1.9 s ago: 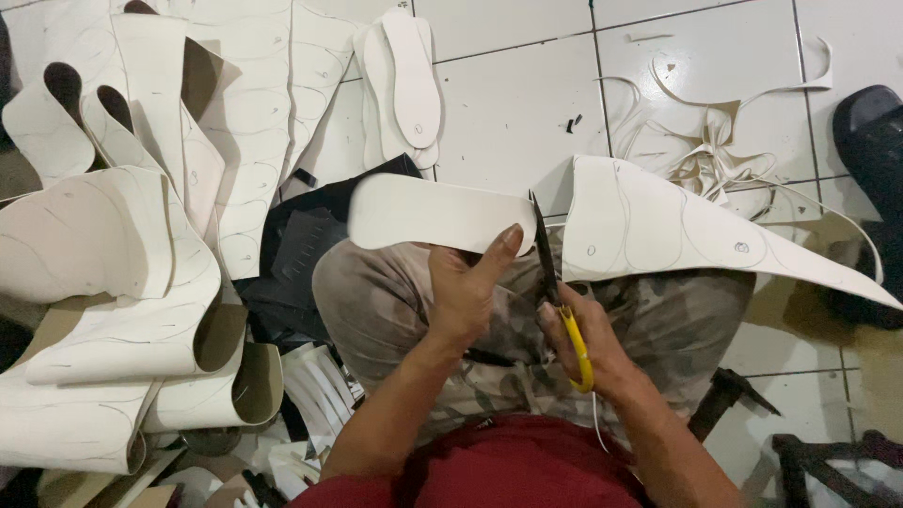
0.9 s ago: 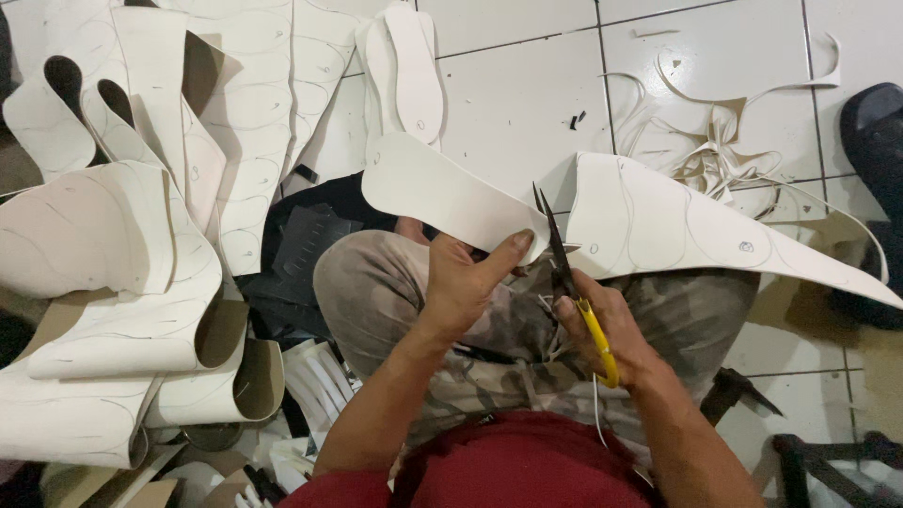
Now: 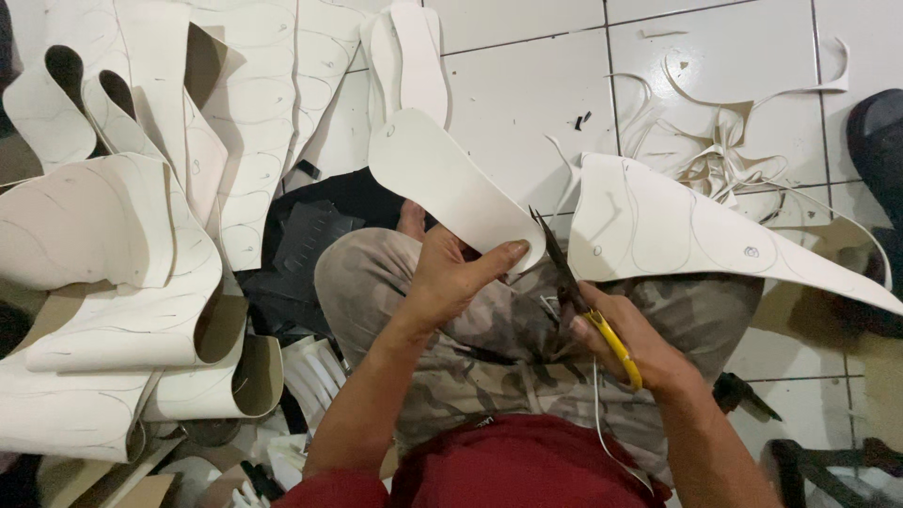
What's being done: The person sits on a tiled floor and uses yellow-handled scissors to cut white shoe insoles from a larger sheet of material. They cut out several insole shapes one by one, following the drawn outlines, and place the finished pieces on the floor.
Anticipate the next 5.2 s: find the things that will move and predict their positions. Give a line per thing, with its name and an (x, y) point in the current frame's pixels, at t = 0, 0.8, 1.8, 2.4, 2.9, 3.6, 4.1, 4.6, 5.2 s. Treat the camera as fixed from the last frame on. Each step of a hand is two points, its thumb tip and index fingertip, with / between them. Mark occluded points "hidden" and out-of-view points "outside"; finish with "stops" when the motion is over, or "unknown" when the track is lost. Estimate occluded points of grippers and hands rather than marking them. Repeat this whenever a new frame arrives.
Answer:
yellow-handled scissors: (584, 303) (583, 306) (627, 234) (630, 228) (621, 283) (570, 338) (569, 338) (565, 324) (565, 303)
white insole: (451, 186) (447, 183) (407, 66) stops
white sheet with drawn outlines: (694, 230) (694, 230) (694, 230) (693, 214) (637, 208) (558, 180) (554, 191) (546, 196) (544, 192)
left hand: (524, 255)/(517, 232) (517, 256)/(511, 239) (414, 181)/(387, 152) (581, 201)/(562, 201) (550, 216)/(562, 175) (511, 243)/(503, 193) (509, 231)/(494, 187) (505, 243)/(493, 192) (506, 249)/(496, 196)
right hand: (574, 325)/(574, 326) (576, 323)/(576, 326) (617, 241)/(600, 281) (630, 231)/(613, 257) (614, 294)/(598, 305) (564, 349)/(545, 357) (563, 345)/(562, 372) (562, 335)/(546, 356) (565, 306)/(557, 337)

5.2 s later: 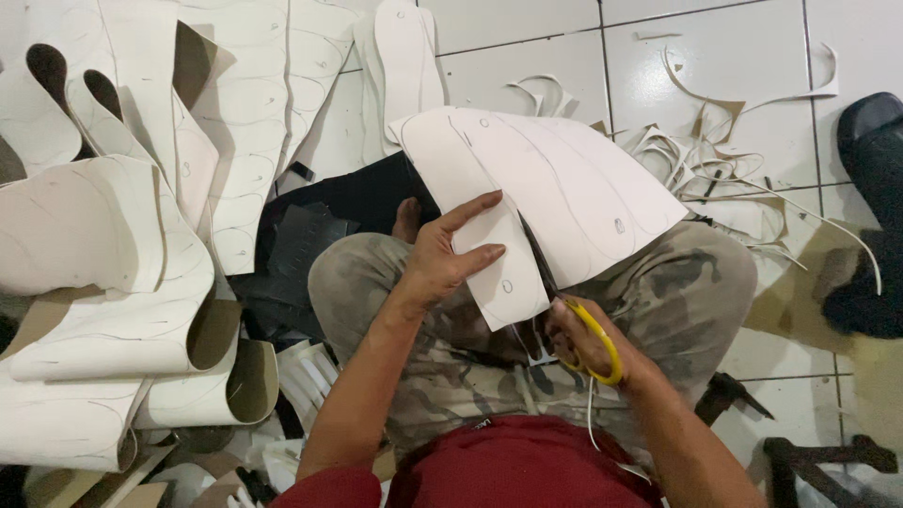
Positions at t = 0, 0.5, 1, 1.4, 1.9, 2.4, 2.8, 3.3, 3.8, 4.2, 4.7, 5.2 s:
yellow-handled scissors: (562, 308) (588, 293) (696, 428) (627, 408) (632, 391) (636, 380) (621, 374) (624, 350) (613, 334) (605, 296) (609, 294) (573, 327)
white sheet with drawn outlines: (540, 198) (509, 163) (805, 211) (683, 296) (682, 295) (683, 295) (684, 294) (688, 295) (710, 296) stops
white insole: hidden hidden hidden hidden hidden hidden hidden hidden (578, 304) (522, 271) (545, 225) (475, 185)
left hand: (503, 256)/(492, 202) (513, 176)/(506, 115) (719, 286)/(750, 196) (599, 290)/(620, 230) (603, 299)/(614, 238) (596, 280)/(599, 223) (591, 279)/(593, 224) (590, 285)/(584, 229) (589, 292)/(586, 237) (533, 258)/(523, 231) (550, 296)/(548, 258) (518, 264)/(492, 207)
right hand: (561, 310)/(554, 341) (583, 309)/(581, 330) (675, 432)/(671, 416) (627, 409)/(601, 433) (611, 392)/(620, 415) (612, 380)/(595, 379) (601, 369)/(603, 394) (607, 360)/(588, 364) (593, 376)/(581, 332) (598, 320)/(572, 333) (558, 313)/(552, 303) (565, 357)/(540, 324)

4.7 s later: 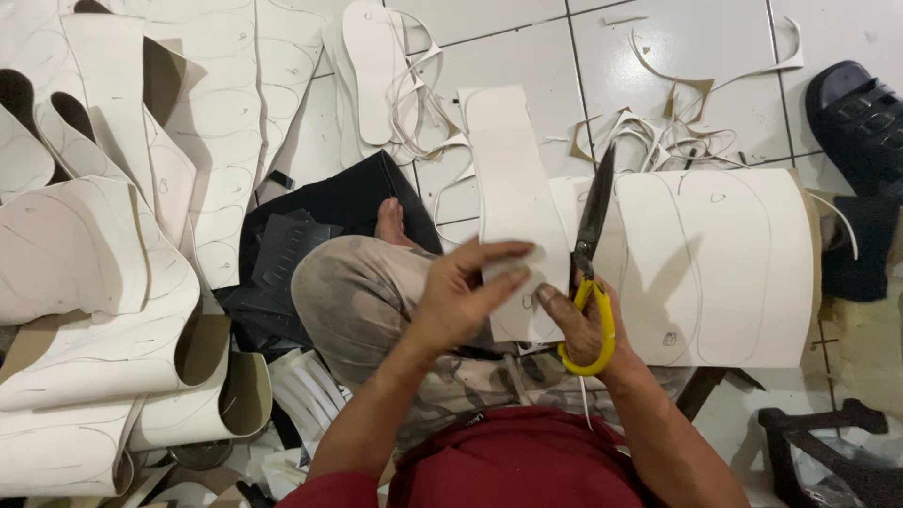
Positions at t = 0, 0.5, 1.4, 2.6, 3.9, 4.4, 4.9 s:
yellow-handled scissors: (586, 275) (554, 311) (552, 317) (558, 305) (563, 313) (566, 318) (576, 325)
white insole: (516, 212) (439, 174) (418, 173) (459, 199) (482, 241) (493, 263) (510, 272)
left hand: (524, 280)/(519, 243) (488, 250)/(458, 196) (492, 241)/(443, 187) (500, 268)/(475, 204) (495, 255)/(475, 188) (492, 253)/(475, 188) (508, 263)/(491, 199)
right hand: (537, 298)/(531, 289) (547, 341)/(523, 311) (543, 330)/(534, 347) (537, 333)/(540, 319) (544, 329)/(533, 313) (545, 336)/(527, 307) (543, 337)/(533, 326)

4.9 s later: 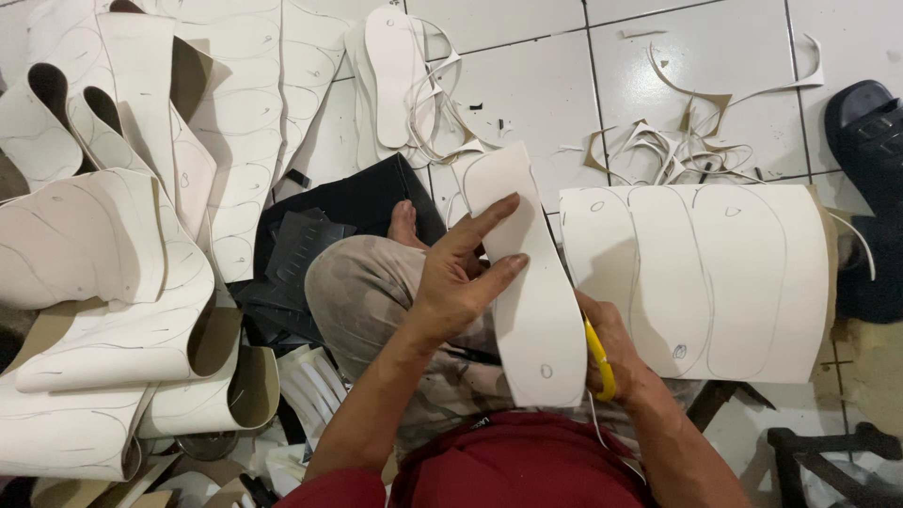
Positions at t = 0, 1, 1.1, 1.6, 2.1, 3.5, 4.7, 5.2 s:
yellow-handled scissors: (588, 332) (580, 310) (580, 310) (581, 290) (581, 290) (589, 296) (579, 294) (583, 301)
white insole: (526, 275) (534, 286) (535, 289) (536, 299) (538, 300) (485, 288) (439, 261) (427, 246)
left hand: (524, 266)/(510, 202) (527, 264)/(518, 216) (523, 261)/(516, 215) (537, 280)/(538, 235) (535, 279)/(536, 234) (470, 247)/(489, 193) (540, 247)/(520, 216) (522, 255)/(511, 221)
right hand: (554, 342)/(545, 331) (540, 339)/(541, 317) (545, 340)/(546, 318) (556, 314)/(555, 273) (569, 307)/(544, 275) (578, 312)/(577, 328) (567, 305)/(551, 317) (569, 311)/(562, 329)

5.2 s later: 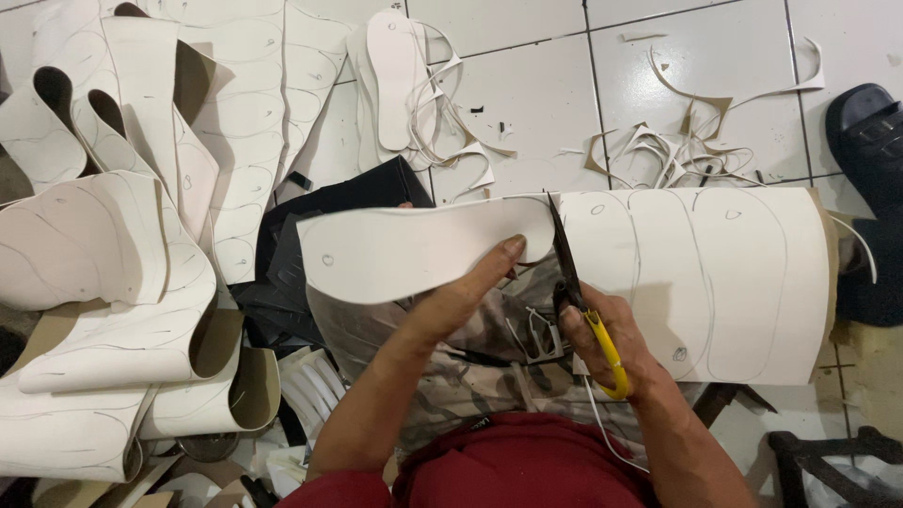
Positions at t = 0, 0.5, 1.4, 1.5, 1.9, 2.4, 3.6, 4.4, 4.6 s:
yellow-handled scissors: (583, 303) (563, 296) (586, 296) (586, 298) (579, 309) (561, 315) (584, 328) (582, 302) (582, 302)
white insole: (427, 248) (483, 201) (470, 176) (468, 169) (462, 170) (459, 153) (503, 204) (531, 239) (531, 239)
left hand: (522, 258)/(511, 224) (526, 239)/(497, 219) (532, 252)/(504, 197) (528, 255)/(503, 197) (509, 266)/(498, 203) (489, 241)/(474, 184) (510, 257)/(500, 201) (524, 265)/(515, 205) (523, 265)/(513, 205)
right hand: (569, 313)/(562, 332) (550, 311)/(538, 331) (569, 308)/(560, 317) (571, 311)/(564, 321) (568, 325)/(569, 334) (547, 340)/(547, 339) (559, 331)/(554, 344) (559, 353)/(552, 334) (558, 348)/(550, 319)

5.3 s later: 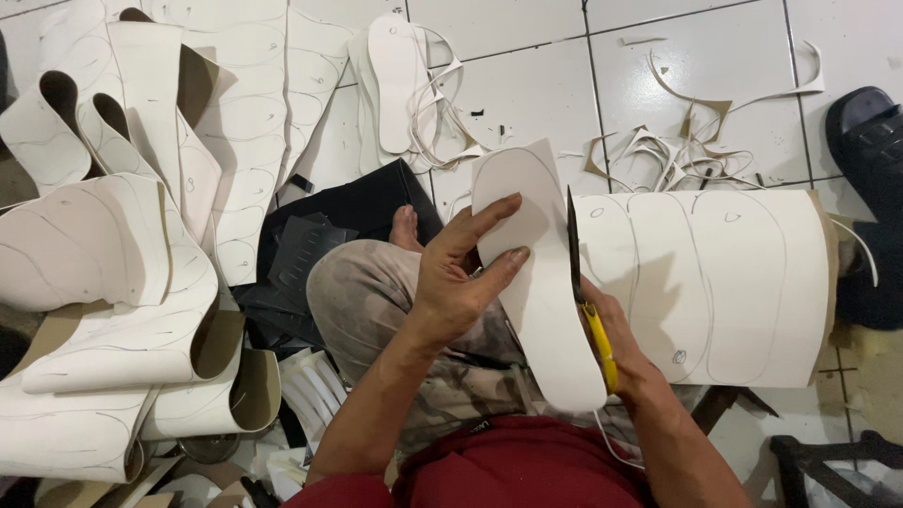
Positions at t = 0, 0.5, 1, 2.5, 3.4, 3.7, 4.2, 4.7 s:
yellow-handled scissors: (586, 299) (585, 303) (592, 293) (603, 301) (573, 290) (584, 280) (588, 288) (568, 291)
white insole: (539, 275) (520, 271) (533, 293) (488, 303) (442, 236) (445, 261) (432, 240) (459, 205)
left hand: (525, 262)/(513, 206) (520, 270)/(516, 215) (532, 286)/(538, 233) (502, 292)/(522, 247) (521, 269)/(533, 246) (535, 240)/(522, 212) (527, 240)/(536, 235) (528, 233)/(510, 203)
right hand: (572, 313)/(548, 293) (573, 318)/(563, 315) (582, 303)/(567, 315) (592, 316)/(590, 327) (562, 308)/(549, 326) (570, 292)/(555, 292) (575, 300)/(564, 319) (555, 306)/(545, 313)

